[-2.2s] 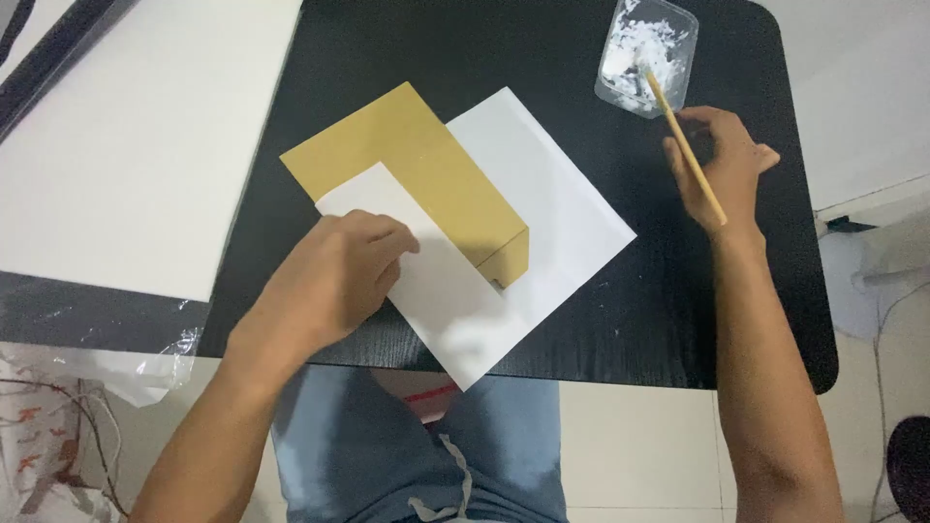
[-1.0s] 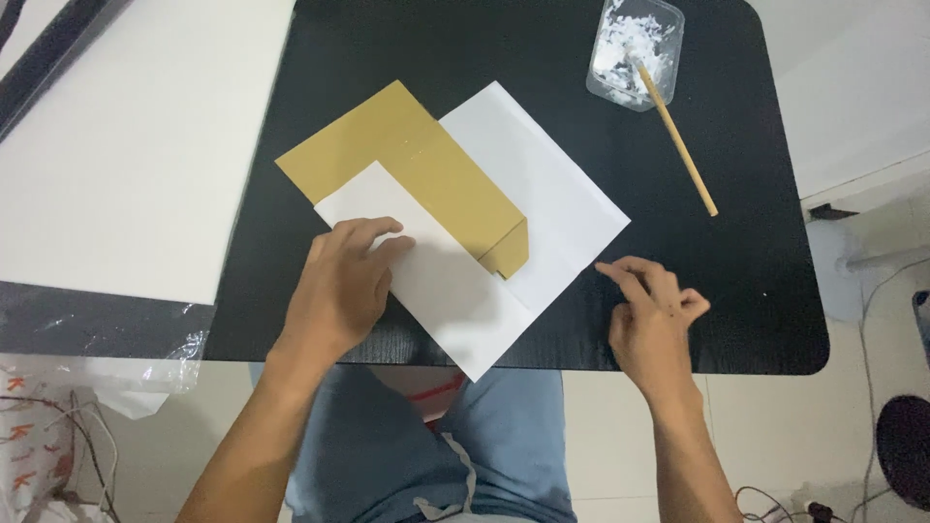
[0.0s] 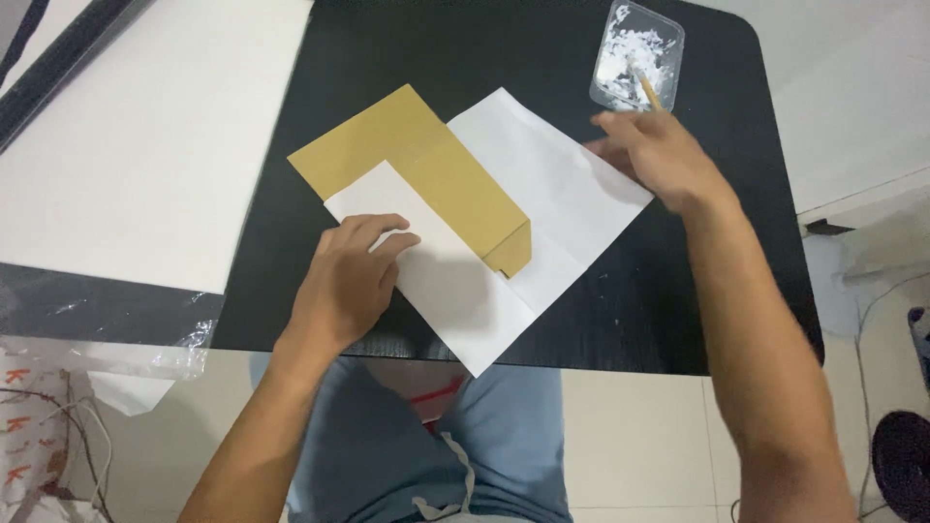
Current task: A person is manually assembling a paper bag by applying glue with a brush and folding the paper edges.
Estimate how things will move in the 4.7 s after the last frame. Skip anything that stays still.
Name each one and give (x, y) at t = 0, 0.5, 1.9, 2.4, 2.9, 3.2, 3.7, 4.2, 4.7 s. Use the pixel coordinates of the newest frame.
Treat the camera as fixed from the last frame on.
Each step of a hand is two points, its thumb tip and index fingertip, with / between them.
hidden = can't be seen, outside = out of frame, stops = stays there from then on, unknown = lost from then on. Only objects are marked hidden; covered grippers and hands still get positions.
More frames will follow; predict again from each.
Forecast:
white paper sheet: (494, 244) (491, 234) (474, 228) (473, 225) (475, 225) (476, 225) (475, 225) (475, 226) (454, 227)
tan cardboard template: (414, 179) (414, 179) (414, 179) (414, 179) (414, 179) (414, 179) (414, 179) (371, 138) (402, 107)
left hand: (385, 260)/(410, 246) (383, 259)/(413, 237) (456, 279)/(468, 245) (463, 281)/(467, 241) (463, 280)/(467, 241) (463, 279)/(468, 238) (461, 281)/(468, 241) (459, 276)/(464, 244) (412, 202)/(418, 195)
right hand: (601, 115)/(592, 123) (570, 121)/(571, 134) (515, 192)/(516, 187) (493, 222)/(495, 225) (486, 229)/(488, 234) (482, 232)/(485, 237) (469, 248)/(469, 248) (432, 189)/(410, 165) (456, 167)/(440, 148)

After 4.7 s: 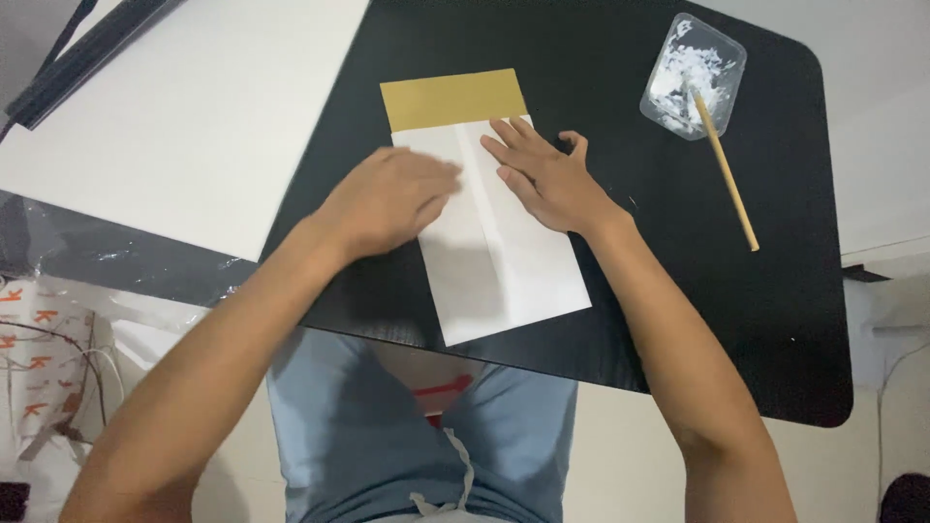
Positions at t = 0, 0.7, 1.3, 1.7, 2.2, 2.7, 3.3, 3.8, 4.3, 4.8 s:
white paper sheet: (487, 225) (487, 222) (489, 217) (491, 212) (488, 218) (488, 212) stops
tan cardboard template: (455, 99) (479, 90) stops
left hand: (450, 196)/(455, 189) (493, 353)/(496, 334) (470, 236)/(484, 201) (495, 343)/(517, 322) (472, 190)/(476, 141) (504, 336)/(521, 293) (500, 289)/(514, 289) (510, 292)/(502, 311) (492, 299)/(498, 297) (498, 297)/(501, 297)
right hand: (498, 166)/(483, 145) (499, 167)/(482, 144) (505, 159)/(488, 137) (505, 158)/(488, 136) (509, 161)/(488, 132) (512, 162)/(489, 133) (515, 154)/(494, 129) stops

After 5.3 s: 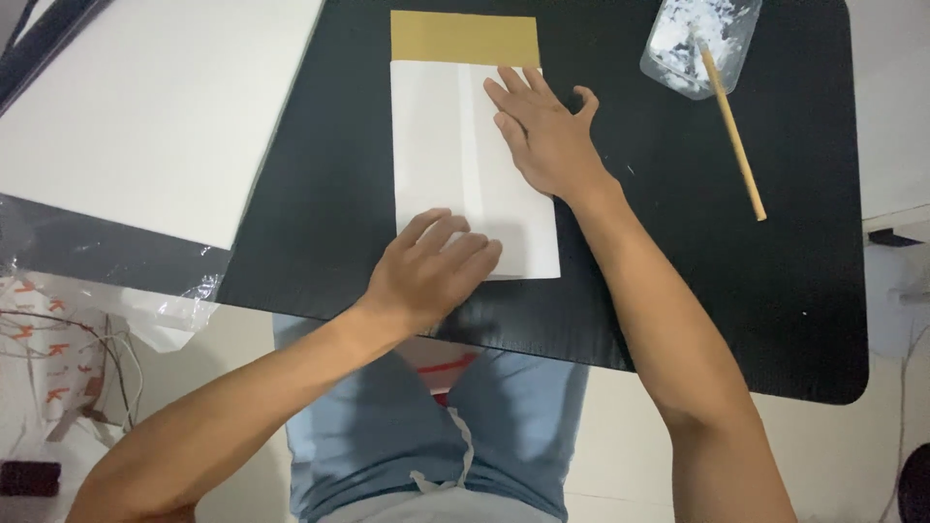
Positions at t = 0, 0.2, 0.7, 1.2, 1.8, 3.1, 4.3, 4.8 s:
left hand: (474, 228)/(482, 254) (477, 246)/(483, 257) (469, 252)/(475, 268) (476, 239)/(478, 246) (489, 238)/(478, 249) (477, 255)/(501, 259) (467, 288)/(468, 239) (479, 260)/(481, 261)
right hand: (502, 113)/(488, 86) (504, 113)/(489, 85) (505, 110)/(489, 87) (504, 109)/(490, 86) (507, 114)/(491, 87) (512, 109)/(492, 86) (531, 103)/(515, 83) (509, 290)/(508, 233)

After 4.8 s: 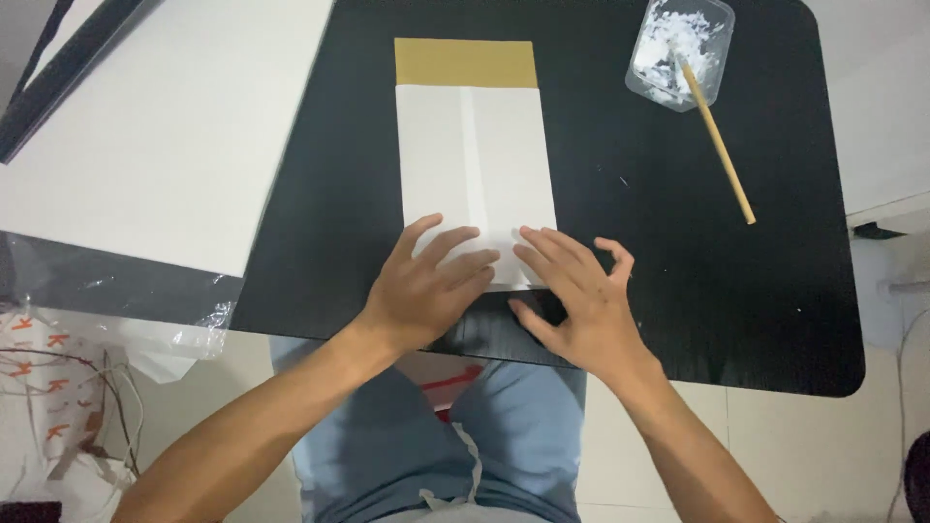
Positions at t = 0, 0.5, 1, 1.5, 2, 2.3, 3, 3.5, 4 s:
tan cardboard template: (466, 62) (466, 62) (466, 62) (466, 62) (466, 62) (451, 59) (426, 60) (439, 57) (454, 58)
left hand: (485, 276)/(487, 276) (481, 272)/(471, 288) (484, 272)/(477, 291) (486, 286)/(480, 296) (459, 165)/(467, 159) (450, 150)/(457, 161) (454, 231)/(447, 174) (444, 231)/(443, 177) (458, 221)/(462, 196)
right hand: (515, 303)/(512, 249) (518, 288)/(516, 246) (526, 289)/(517, 248) (532, 288)/(521, 246) (539, 258)/(516, 233) (553, 245)/(528, 222) (540, 175)/(535, 148) (567, 209)/(549, 162) (524, 205)/(522, 187)

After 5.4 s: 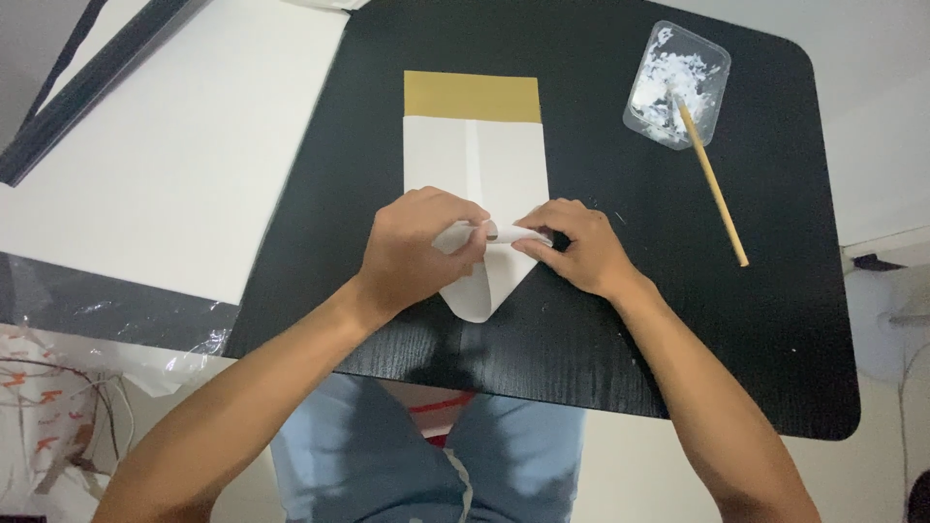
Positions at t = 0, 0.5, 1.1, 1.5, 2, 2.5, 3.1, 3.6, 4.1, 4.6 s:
left hand: (485, 230)/(483, 221) (483, 212)/(480, 206) (462, 236)/(467, 224) (465, 242)/(468, 225) (499, 269)/(492, 210) (499, 226)/(492, 226) (423, 273)/(441, 231) (432, 257)/(431, 238) (435, 238)/(435, 239) (485, 297)/(457, 223)
right hand: (516, 241)/(515, 227) (521, 240)/(519, 227) (520, 235)/(522, 223) (519, 238)/(519, 226) (517, 238)/(518, 227) (516, 239)/(515, 227) (525, 241)/(525, 227) (527, 242)/(527, 230) (533, 229)/(533, 227) (496, 294)/(548, 210)

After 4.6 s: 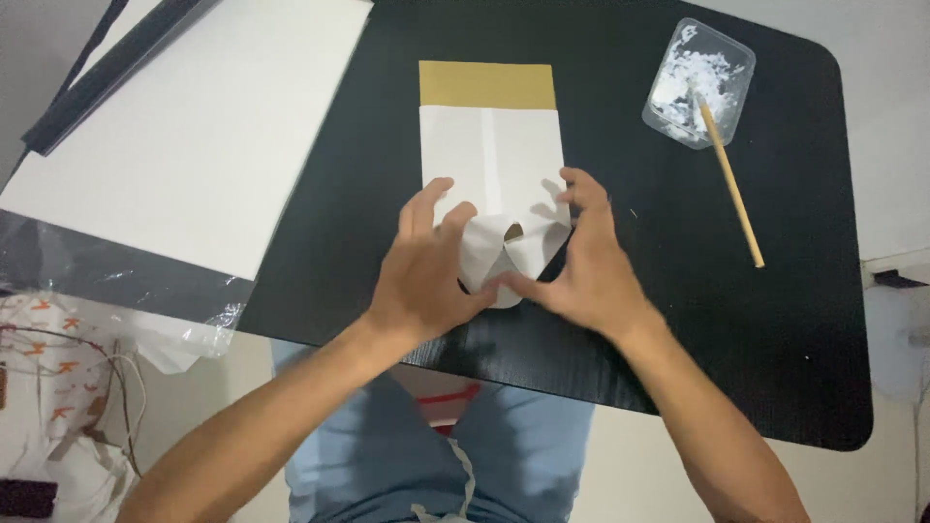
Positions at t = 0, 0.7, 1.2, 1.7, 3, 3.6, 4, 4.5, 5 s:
left hand: (495, 285)/(471, 210) (422, 267)/(417, 270) (444, 239)/(447, 217) (468, 219)/(468, 208) (459, 197)/(458, 188) (459, 203)/(460, 202) (466, 206)/(469, 199) (474, 203)/(477, 170) (558, 200)/(553, 190)
right hand: (506, 282)/(562, 200) (572, 269)/(569, 264) (538, 245)/(535, 223) (530, 224)/(529, 202) (541, 210)/(545, 206) (537, 213)/(531, 209) (530, 220)/(528, 206) (542, 214)/(534, 206) (550, 218)/(571, 186)

